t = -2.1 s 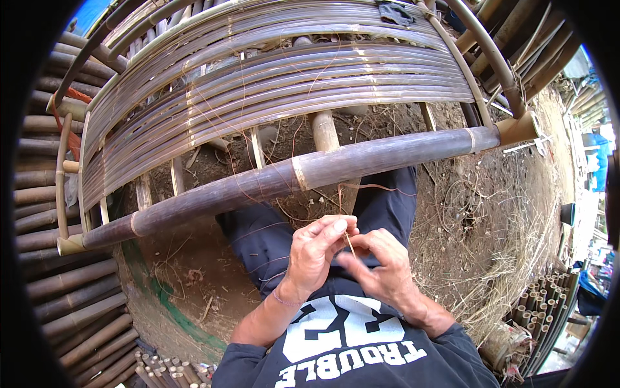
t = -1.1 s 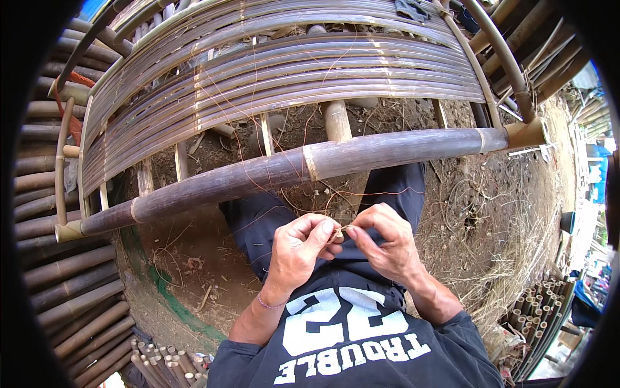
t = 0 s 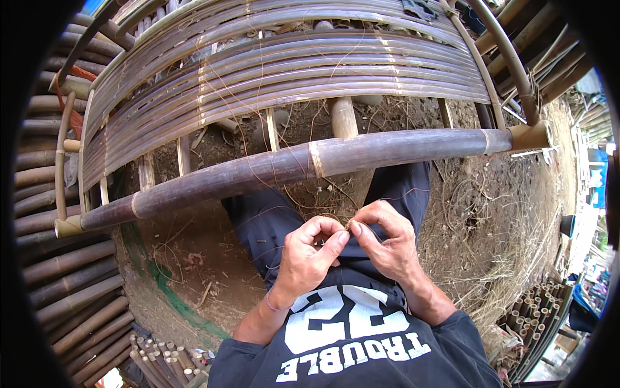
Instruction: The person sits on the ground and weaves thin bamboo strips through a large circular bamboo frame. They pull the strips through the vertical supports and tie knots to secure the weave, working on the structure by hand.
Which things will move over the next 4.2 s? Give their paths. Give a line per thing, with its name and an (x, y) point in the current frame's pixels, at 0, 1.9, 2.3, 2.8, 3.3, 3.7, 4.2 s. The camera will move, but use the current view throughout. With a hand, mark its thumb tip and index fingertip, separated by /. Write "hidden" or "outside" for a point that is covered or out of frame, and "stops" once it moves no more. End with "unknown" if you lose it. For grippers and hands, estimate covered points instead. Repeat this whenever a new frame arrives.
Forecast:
thin orange binding strand with tangled fibers: (347, 227) (345, 223) (326, 243) (390, 243) (341, 226) (273, 244) (200, 259)
left hand: (341, 229)/(342, 229) (300, 239)/(295, 233) (434, 247)/(434, 249) (378, 247)/(376, 263) (156, 233)/(160, 245) (123, 245)/(133, 239) (67, 262)/(80, 286)
right hand: (354, 229)/(361, 225) (451, 201)/(465, 218) (494, 204)/(506, 222) (498, 165)/(497, 191) (500, 191)/(499, 205) (416, 207)/(426, 177) (463, 176)/(458, 183)

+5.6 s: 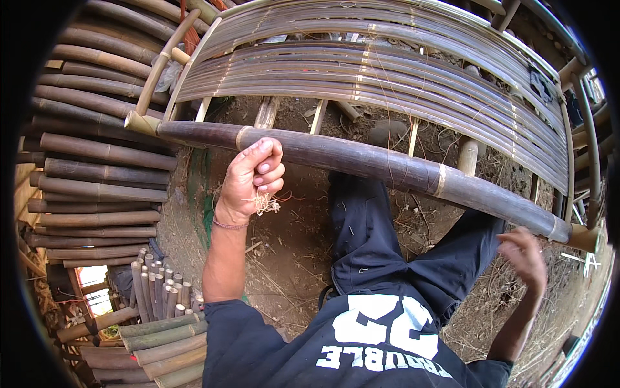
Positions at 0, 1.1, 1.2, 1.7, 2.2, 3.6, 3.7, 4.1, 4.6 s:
thin orange binding strand with tangled fibers: (264, 202) (202, 148) (235, 160) (409, 209) (492, 237) hidden hidden hidden (389, 174)
left hand: (264, 141)/(274, 152) (101, 96)/(101, 95) (82, 128)/(85, 124) (439, 279)/(454, 186) (510, 187)/(486, 185) (504, 299)/(508, 288) (490, 262)/(492, 250) (439, 253)/(436, 240) (289, 238)/(286, 222)
right hand: (504, 256)/(507, 239) (273, 229)/(262, 227) (361, 213)/(348, 218) unknown

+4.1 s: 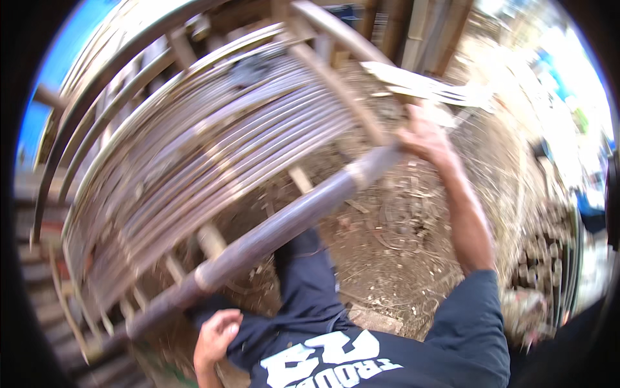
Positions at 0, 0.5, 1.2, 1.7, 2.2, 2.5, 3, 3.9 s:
thin orange binding strand with tangled fibers: hidden (201, 282) (177, 310) (163, 326) (123, 357) (158, 363) (357, 264) (375, 276)
left hand: (239, 328)/(238, 316) (208, 353)/(199, 344) (229, 327)/(225, 324) (162, 366)/(158, 366) (119, 383)/(114, 379) (149, 373)/(149, 376) (203, 325)/(202, 321) (220, 311)/(217, 311)
right hand: (403, 129)/(411, 114) (294, 281)/(278, 263) (287, 295)/(286, 286) (187, 363)/(155, 339) (185, 323)/(174, 270) (250, 339)/(228, 313) (366, 261)/(362, 258) (396, 291)/(392, 280)

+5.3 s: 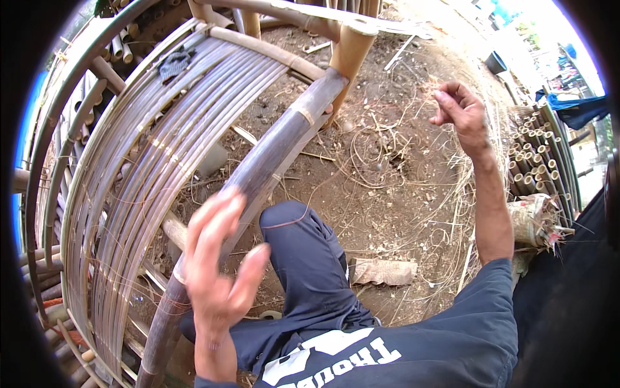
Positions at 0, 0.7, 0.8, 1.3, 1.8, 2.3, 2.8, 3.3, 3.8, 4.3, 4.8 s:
thin orange binding strand with tangled fibers: (417, 97) outside outside (208, 358) (279, 307) (255, 305) (238, 338) outside (190, 379) (198, 344) (238, 340)

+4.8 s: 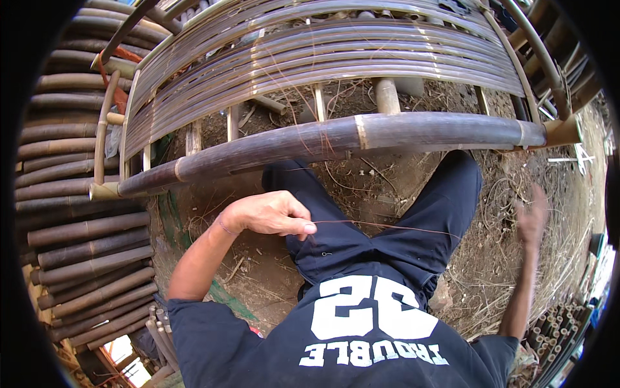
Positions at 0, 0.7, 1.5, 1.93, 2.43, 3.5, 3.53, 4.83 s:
thin orange binding strand with tangled fibers: (363, 223) (397, 200) hidden hidden (368, 152) (301, 165) (312, 188) (387, 173)
left hand: (312, 233)/(300, 240) (254, 173)/(246, 186) (216, 189)/(215, 195) (225, 205)/(224, 209) (325, 165)/(350, 156) (102, 179)/(103, 181) (99, 188)/(100, 190) (365, 133)/(328, 148)
right hand: (514, 206)/(531, 188) (583, 258)/(580, 255) unknown

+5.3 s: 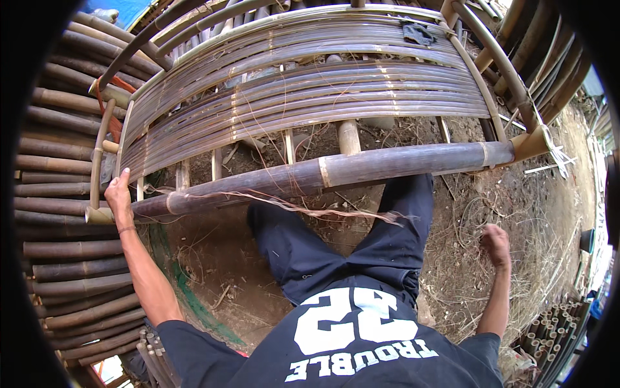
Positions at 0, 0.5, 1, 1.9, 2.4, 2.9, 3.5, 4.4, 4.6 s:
thin orange binding strand with tangled fibers: (305, 210) (259, 198) (296, 248) (327, 251) (321, 243) (325, 249) (339, 242) (342, 245) (343, 260)
left hand: (126, 165)/(130, 179) (234, 174)/(222, 193) (201, 208)/(212, 242) (258, 216)/(262, 239) (281, 232)/(272, 218) (317, 249)/(317, 247) (309, 255)/(309, 258) (273, 245)/(280, 242) (251, 266)/(249, 266)
right hand: (488, 225)/(487, 236) (333, 230)/(340, 168) (329, 251)/(333, 251) (394, 246)/(391, 230) (332, 249)/(327, 252) (333, 249)/(332, 250) (396, 185)/(394, 203) (459, 203)/(455, 216) (494, 193)/(489, 202)

